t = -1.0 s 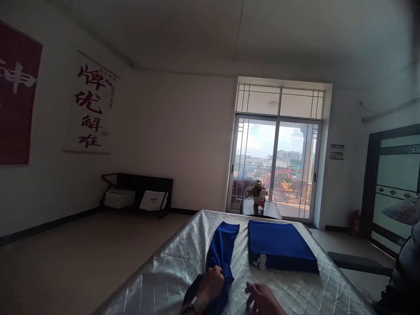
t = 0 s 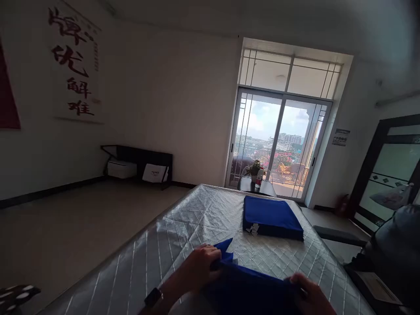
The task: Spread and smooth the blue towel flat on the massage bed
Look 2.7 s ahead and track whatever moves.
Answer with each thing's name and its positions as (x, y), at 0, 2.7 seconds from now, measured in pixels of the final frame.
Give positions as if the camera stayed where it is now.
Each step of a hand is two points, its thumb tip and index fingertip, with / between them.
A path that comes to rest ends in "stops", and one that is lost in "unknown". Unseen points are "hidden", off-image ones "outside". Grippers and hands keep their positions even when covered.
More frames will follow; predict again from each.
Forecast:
loose blue towel: (249, 290) (225, 284)
left hand: (219, 272)/(218, 272) (155, 224)/(157, 223)
right hand: (289, 289)/(289, 293) (331, 256)/(338, 257)

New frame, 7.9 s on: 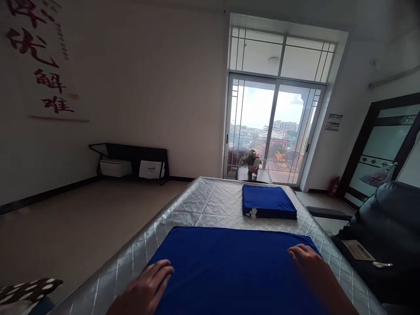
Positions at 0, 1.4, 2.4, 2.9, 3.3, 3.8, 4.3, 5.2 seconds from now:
left hand: (179, 270)/(187, 267) (246, 242)/(247, 233) (236, 238)/(234, 228) (231, 238)/(230, 229) (223, 239)/(222, 228) (215, 237)/(215, 227) (206, 235)/(206, 225) (186, 231)/(184, 223)
right hand: (291, 254)/(287, 255) (246, 244)/(245, 231) (255, 241)/(256, 230) (261, 240)/(263, 230) (260, 240)/(262, 230) (277, 241)/(280, 232) (294, 243)/(298, 234) (304, 244)/(308, 237)

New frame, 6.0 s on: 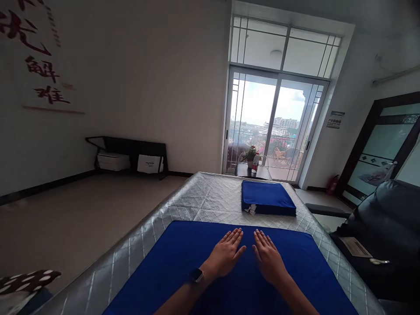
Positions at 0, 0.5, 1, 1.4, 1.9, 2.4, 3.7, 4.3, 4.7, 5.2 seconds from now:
left hand: (244, 250)/(245, 233) (241, 243)/(241, 229) (222, 234)/(220, 223) (206, 229)/(202, 220) (185, 227)/(181, 218) (185, 226)/(181, 218) (233, 237)/(231, 226) (196, 232)/(194, 222) (191, 232)/(186, 221) (235, 245)/(235, 230)
right hand: (254, 246)/(255, 233) (242, 241)/(245, 230) (276, 241)/(278, 230) (292, 242)/(294, 232) (302, 241)/(305, 233) (303, 241)/(305, 232) (259, 240)/(261, 229) (298, 244)/(299, 234) (303, 242)/(306, 234) (253, 248)/(254, 232)

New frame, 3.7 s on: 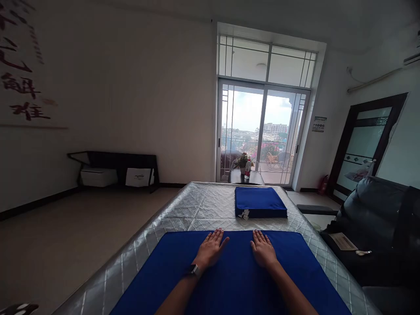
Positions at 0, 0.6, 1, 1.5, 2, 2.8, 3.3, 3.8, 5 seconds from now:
left hand: (227, 242)/(225, 231) (191, 241)/(188, 231) (185, 241)/(180, 231) (229, 249)/(228, 235) (241, 259)/(239, 245) (189, 269)/(190, 251) (154, 277)/(160, 260) unknown
right hand: (252, 242)/(254, 231) (289, 242)/(290, 233) (293, 240)/(296, 232) (246, 250)/(247, 235) (238, 257)/(240, 243) (282, 261)/(284, 247) (305, 265)/(305, 251) (276, 253)/(277, 240) (294, 241)/(296, 234)

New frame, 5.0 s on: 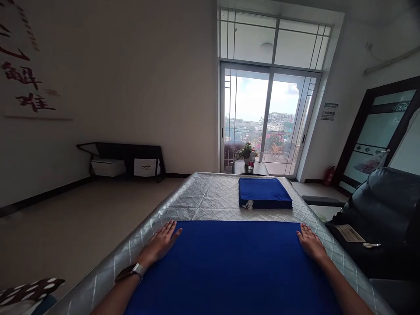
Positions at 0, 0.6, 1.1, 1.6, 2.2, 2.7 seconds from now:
left hand: (177, 233)/(175, 223) (234, 248)/(234, 232) (246, 263)/(243, 244) (202, 269)/(200, 248) (146, 284)/(155, 265) (182, 284)/(184, 256)
right hand: (299, 233)/(302, 225) (249, 249)/(251, 234) (242, 260)/(244, 243) (276, 260)/(279, 244) (314, 267)/(314, 252) (286, 271)/(286, 252)

